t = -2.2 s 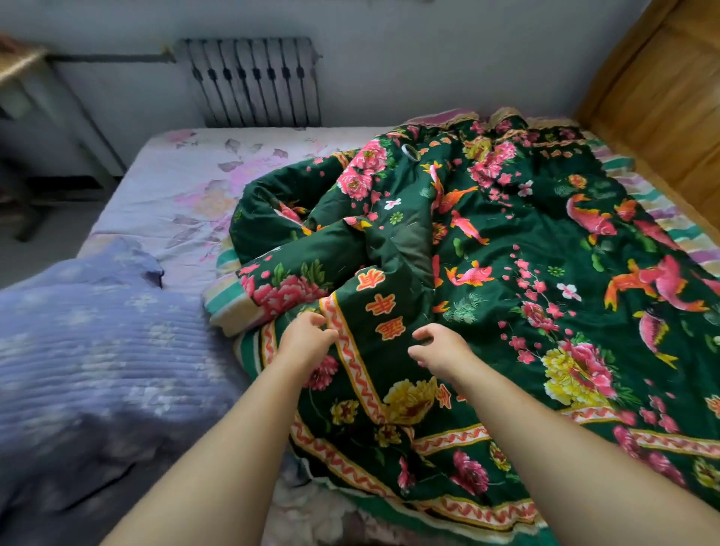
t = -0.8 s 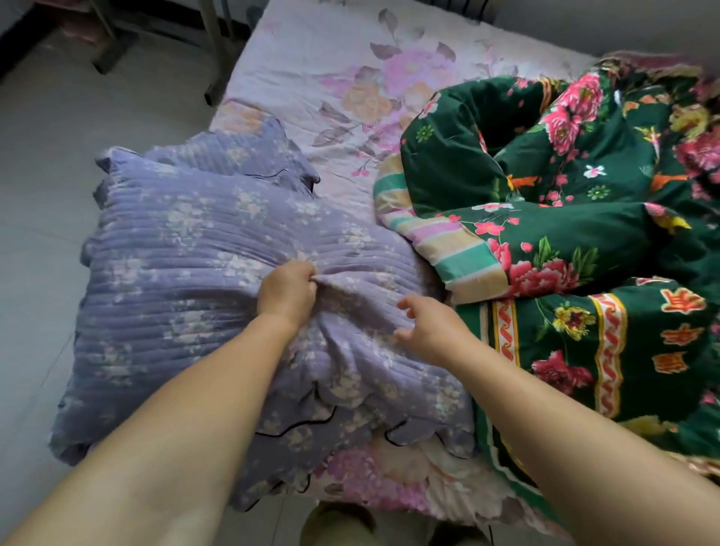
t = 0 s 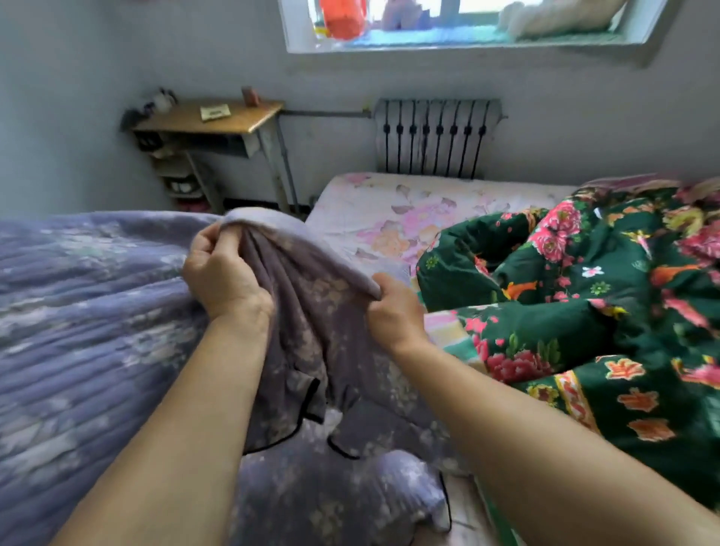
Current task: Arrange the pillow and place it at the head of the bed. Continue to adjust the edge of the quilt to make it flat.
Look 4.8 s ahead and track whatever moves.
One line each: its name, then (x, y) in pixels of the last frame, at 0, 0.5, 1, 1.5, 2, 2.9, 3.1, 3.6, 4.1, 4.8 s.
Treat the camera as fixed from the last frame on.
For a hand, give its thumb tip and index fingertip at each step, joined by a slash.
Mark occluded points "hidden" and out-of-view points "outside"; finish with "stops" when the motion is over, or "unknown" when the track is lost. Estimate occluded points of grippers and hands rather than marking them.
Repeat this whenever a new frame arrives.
lavender floral ruffled pillow: (180, 338) (535, 233) (677, 318) stops
lavender floral pillow with black-trimmed cover: (332, 490) (332, 490) (332, 490) (332, 490) (296, 401) (457, 350) (646, 324) (591, 229) stops
left hand: (236, 224)/(233, 221) outside (710, 288)/(719, 281) (357, 335)/(358, 338) (280, 389)/(244, 410) (446, 262)/(448, 257) outside outside (456, 354)/(453, 362) (111, 394)/(116, 398)
right hand: (374, 300)/(373, 302) outside outside (408, 356)/(413, 348) (309, 378)/(352, 357) (551, 293)/(547, 285) outside outside (482, 340)/(477, 329) (204, 361)/(207, 353)

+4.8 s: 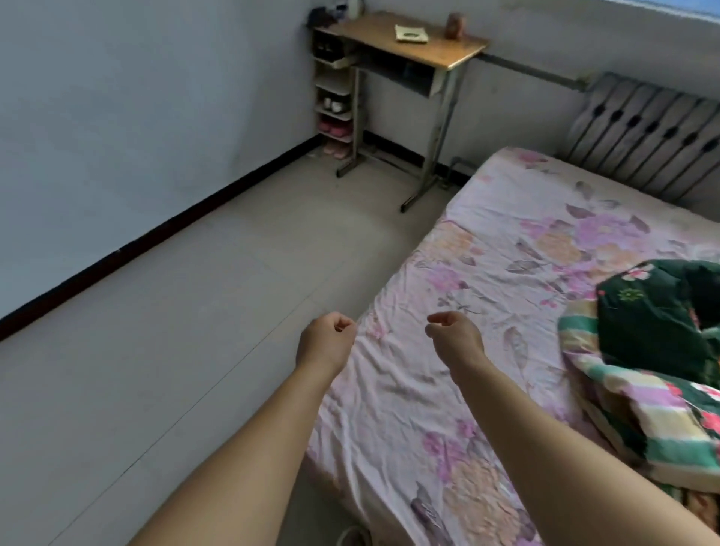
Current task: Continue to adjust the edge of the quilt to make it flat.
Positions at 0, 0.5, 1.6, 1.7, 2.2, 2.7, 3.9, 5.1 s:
green quilt with flowers and koi: (658, 360) (658, 360) (658, 360) (658, 360) (658, 360) (658, 360) outside outside
left hand: (353, 325)/(357, 331) (336, 255)/(342, 256) (431, 157)/(433, 159) (452, 150)/(455, 153) (534, 147)/(535, 149) (602, 151)/(601, 157) (711, 261)/(705, 265) (633, 219)/(633, 211)
right hand: (432, 326)/(428, 316) (391, 259)/(387, 251) (459, 201)/(462, 201) (477, 195)/(481, 196) (561, 182)/(561, 186) (623, 181)/(622, 180) (657, 267)/(701, 286) (621, 227)/(626, 229)

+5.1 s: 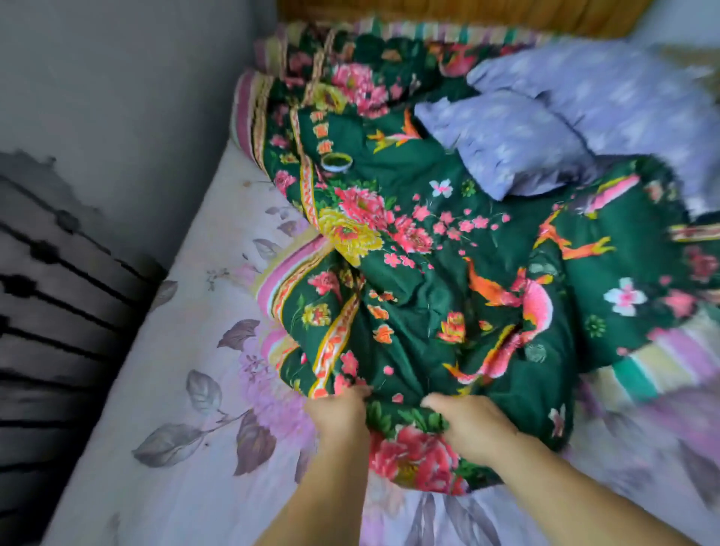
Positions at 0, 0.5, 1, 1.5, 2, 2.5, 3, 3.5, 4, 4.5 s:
green quilt with flowers and koi: (450, 248) (578, 338) (577, 382) (559, 396) (445, 349) outside outside outside outside (329, 358)
left hand: (377, 390)/(352, 391) (457, 533)/(418, 537) outside (355, 503)/(276, 444) (214, 473)/(211, 486) unknown
right hand: (453, 423)/(416, 401) (464, 473)/(460, 418) (433, 523)/(450, 452) outside outside/(248, 539) outside outside outside outside outside

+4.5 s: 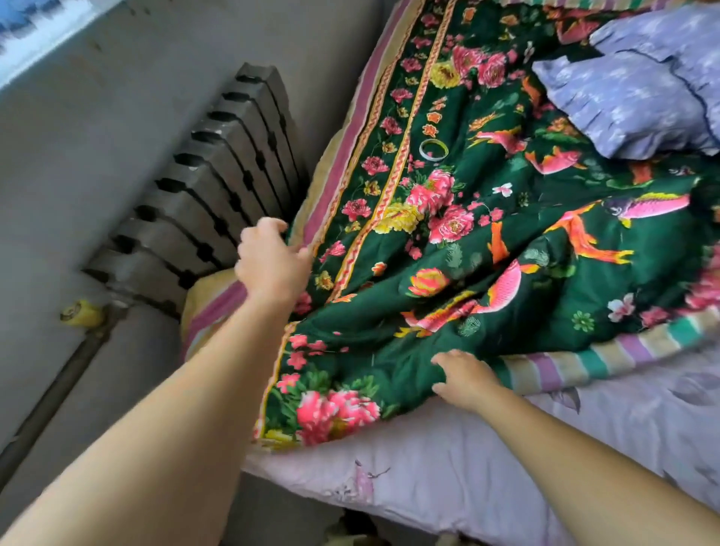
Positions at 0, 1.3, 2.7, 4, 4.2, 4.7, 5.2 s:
green quilt with flowers and koi: (484, 220) (459, 272) (574, 282) (575, 265) (582, 260) (559, 260) (584, 266)
left hand: (306, 246)/(280, 225) (486, 395)/(462, 343) outside outside/(675, 517) outside outside outside
right hand: (431, 381)/(432, 355) (517, 364)/(523, 365) outside outside outside outside outside

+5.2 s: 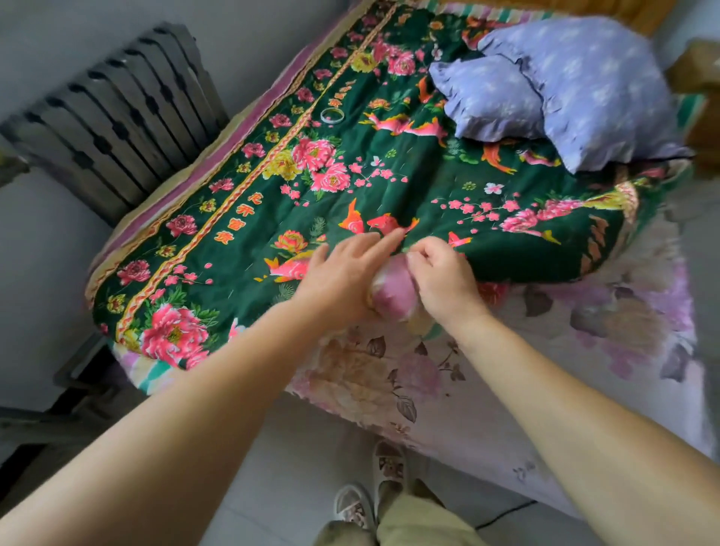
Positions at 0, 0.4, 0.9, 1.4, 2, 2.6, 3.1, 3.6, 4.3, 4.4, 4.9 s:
green quilt with flowers and koi: (388, 186) (398, 208) (473, 194) (552, 213) (550, 263) (616, 308) (364, 224) stops
left hand: (387, 314)/(396, 230) (396, 296)/(401, 288) (424, 288)/(402, 276) (574, 353)/(541, 329) (615, 446)/(574, 433) (644, 502)/(599, 486) outside/(708, 441) outside outside outside outside
right hand: (412, 252)/(406, 262) (430, 337)/(457, 292) (502, 275)/(504, 267) (576, 339)/(587, 331) outside/(698, 403) outside outside outside outside outside outside

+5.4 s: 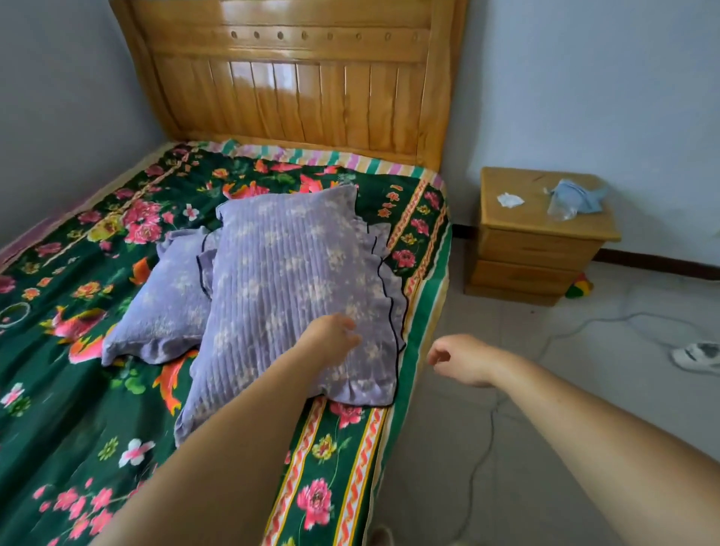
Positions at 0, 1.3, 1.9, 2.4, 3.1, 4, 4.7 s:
green quilt with flowers and koi: (124, 394) (124, 394) (382, 204) (377, 178) (370, 183) (345, 174) (330, 191)
left hand: (360, 334)/(354, 324) (397, 185)/(392, 191) (420, 221)/(397, 223) (421, 215)/(401, 217) (390, 198)/(374, 197) (356, 179)/(348, 186) (358, 188)/(342, 188)
right hand: (433, 364)/(426, 359) (435, 165)/(431, 168) (413, 181)/(418, 168) (413, 159)/(409, 150) (391, 166)/(386, 159) (352, 141)/(349, 144) (345, 176)/(340, 170)

